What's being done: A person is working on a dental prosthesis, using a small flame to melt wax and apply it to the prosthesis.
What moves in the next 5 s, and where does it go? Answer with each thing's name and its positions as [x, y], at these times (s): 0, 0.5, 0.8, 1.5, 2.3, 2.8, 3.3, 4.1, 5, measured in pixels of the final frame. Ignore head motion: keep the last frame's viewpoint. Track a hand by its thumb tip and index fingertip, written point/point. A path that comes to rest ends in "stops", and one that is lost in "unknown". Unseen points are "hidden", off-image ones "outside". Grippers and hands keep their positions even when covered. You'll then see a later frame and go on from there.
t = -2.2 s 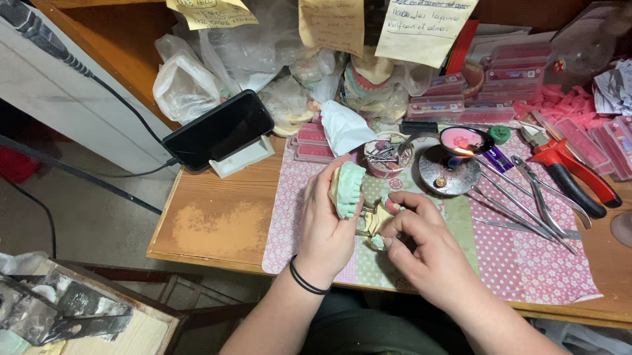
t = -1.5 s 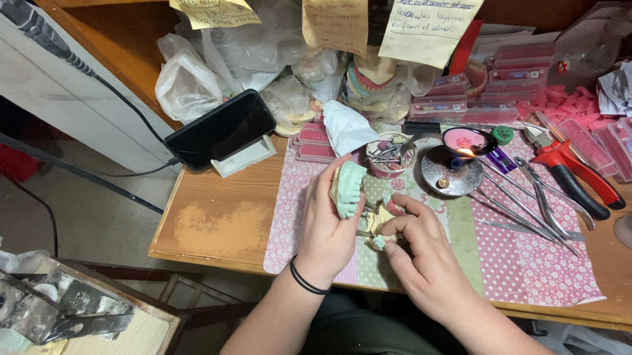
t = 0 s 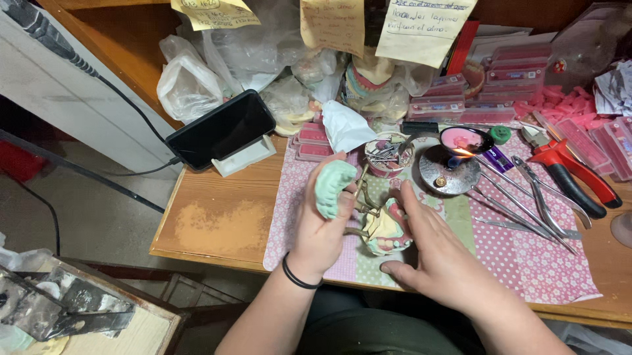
green dental casts on hinged articulator: [362, 212] [393, 234] [396, 236] [382, 212] [398, 238] [414, 226] [412, 227] [403, 225] [398, 223]
left hand: [349, 193]/[340, 160] [364, 207]/[394, 186] [376, 209]/[401, 187] [368, 184]/[366, 165] [384, 216]/[402, 196] [408, 282]/[404, 185] [394, 265]/[400, 190] [386, 248]/[388, 193] [385, 248]/[380, 191]
right hand: [385, 270]/[404, 184] [390, 281]/[417, 179] [393, 284]/[407, 188] [397, 276]/[404, 195] [397, 282]/[396, 218] [420, 266]/[408, 203] [417, 269]/[406, 205] [403, 270]/[404, 205] [400, 265]/[404, 206]

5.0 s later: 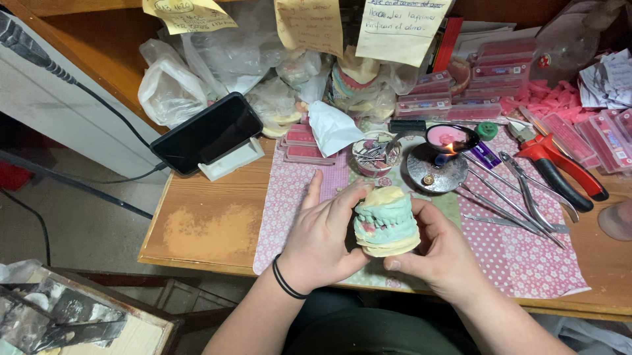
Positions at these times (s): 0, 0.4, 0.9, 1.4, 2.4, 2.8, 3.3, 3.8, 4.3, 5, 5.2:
green dental casts on hinged articulator: [385, 222] [384, 222] [384, 223] [390, 233] [358, 207] [356, 204] [351, 204] stops
left hand: [373, 248]/[365, 191] [371, 248]/[365, 190] [369, 246]/[365, 192] [375, 263]/[389, 196] [317, 211]/[343, 157] [325, 212]/[341, 160] [323, 209]/[340, 162] [324, 208]/[341, 161] [320, 201]/[336, 158] stops
right hand: [387, 264]/[391, 204] [387, 264]/[391, 205] [388, 267]/[392, 205] [389, 267]/[392, 212] [389, 254]/[391, 193] [371, 244]/[372, 227] [369, 241]/[368, 230] stops

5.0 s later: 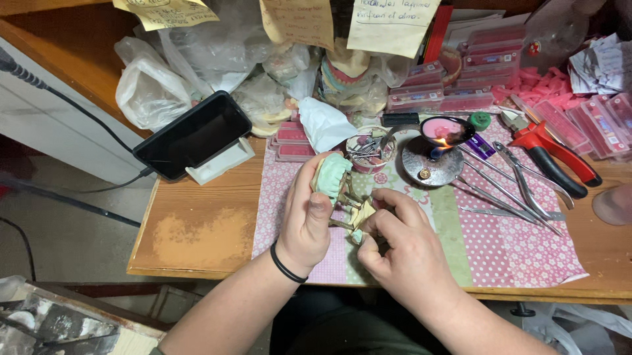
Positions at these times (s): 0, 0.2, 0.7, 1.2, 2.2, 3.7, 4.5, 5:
green dental casts on hinged articulator: [347, 199] [347, 199] [347, 198] [348, 199] [348, 198] [339, 211] [357, 190] [356, 192]
pinkish plastic bottle with nozzle: [614, 205] [614, 205] [614, 205] [614, 205] [614, 205] [614, 205] [479, 234] [448, 238]
left hand: [318, 201]/[333, 155] [318, 202]/[333, 155] [319, 204]/[332, 154] [318, 203]/[333, 154] [317, 202]/[332, 156] [333, 211]/[310, 162] [337, 182]/[303, 153] [337, 184]/[304, 153]
right hand: [370, 238]/[369, 233] [370, 238]/[369, 232] [368, 238]/[367, 225] [365, 240]/[366, 232] [366, 240]/[367, 235] [467, 227]/[470, 226] [446, 257]/[478, 213] [417, 260]/[446, 216]

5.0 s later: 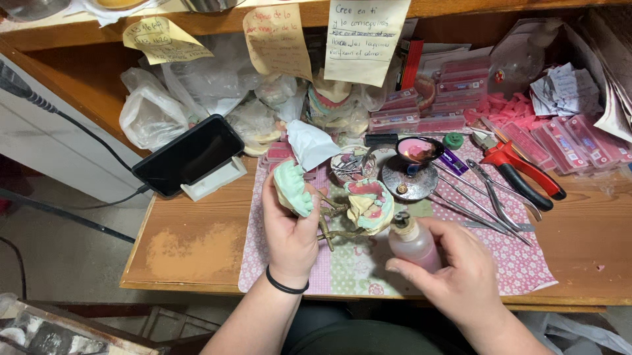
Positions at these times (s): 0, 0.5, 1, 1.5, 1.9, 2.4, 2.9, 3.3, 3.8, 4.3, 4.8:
green dental casts on hinged articulator: [334, 204] [336, 209] [317, 209] [338, 217] stops
round metal alcohol burner: [409, 178] [409, 178] [409, 178] [409, 178] [409, 178] [415, 193] [411, 202] stops
pinkish plastic bottle with nozzle: [414, 245] [534, 216] [602, 219] stops
thin metal wax spatula: [482, 217] [482, 217] [482, 217] [483, 207] [503, 177] [521, 207] [543, 197] [502, 223] [485, 195] [481, 198] [498, 161]
left hand: [316, 197]/[286, 170] [318, 198]/[288, 170] [295, 195]/[274, 173] [321, 200]/[304, 180] [324, 203]/[307, 179] [320, 199]/[304, 181] stops
right hand: [390, 268]/[415, 226] [505, 227]/[542, 202] [609, 207]/[607, 225] [480, 223]/[475, 221] [462, 174]/[474, 178] [471, 205]/[490, 207] [531, 191]/[493, 189] [483, 232]/[481, 228] [465, 199]/[458, 193] [489, 197]/[463, 196] [502, 158]/[484, 160]

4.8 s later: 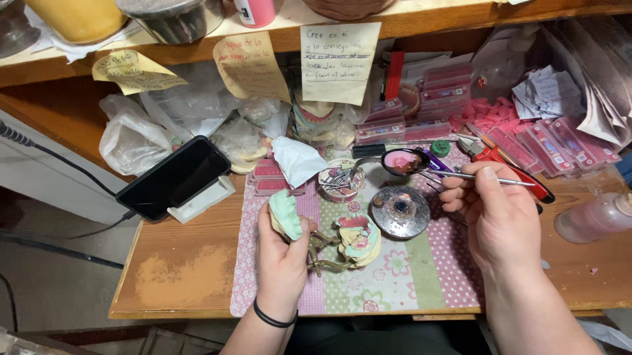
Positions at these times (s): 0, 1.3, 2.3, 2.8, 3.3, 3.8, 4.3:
thin metal wax spatula: [476, 177] [429, 267] [442, 262] [429, 285] [434, 281] [437, 277] [437, 272]
left hand: [304, 221]/[284, 197] [295, 229]/[276, 205] stops
right hand: [484, 167]/[467, 169] [438, 272]/[426, 264] [452, 268]/[432, 260] [432, 292]/[417, 278] [440, 290]/[425, 278] [443, 286]/[428, 274] [445, 279]/[431, 270]

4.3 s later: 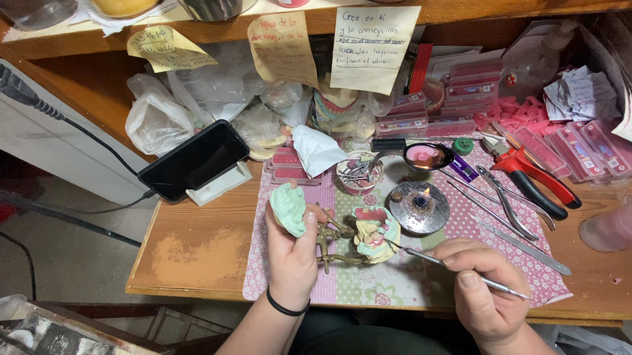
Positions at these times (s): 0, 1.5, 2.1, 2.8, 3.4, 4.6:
thin metal wax spatula: [456, 268] [492, 210] [488, 212] [488, 207] [472, 212] [497, 221]
right hand: [465, 276]/[450, 265] [514, 197]/[489, 205] [509, 197]/[487, 207] [505, 199]/[483, 200] [496, 202]/[472, 204] [514, 217]/[492, 216]

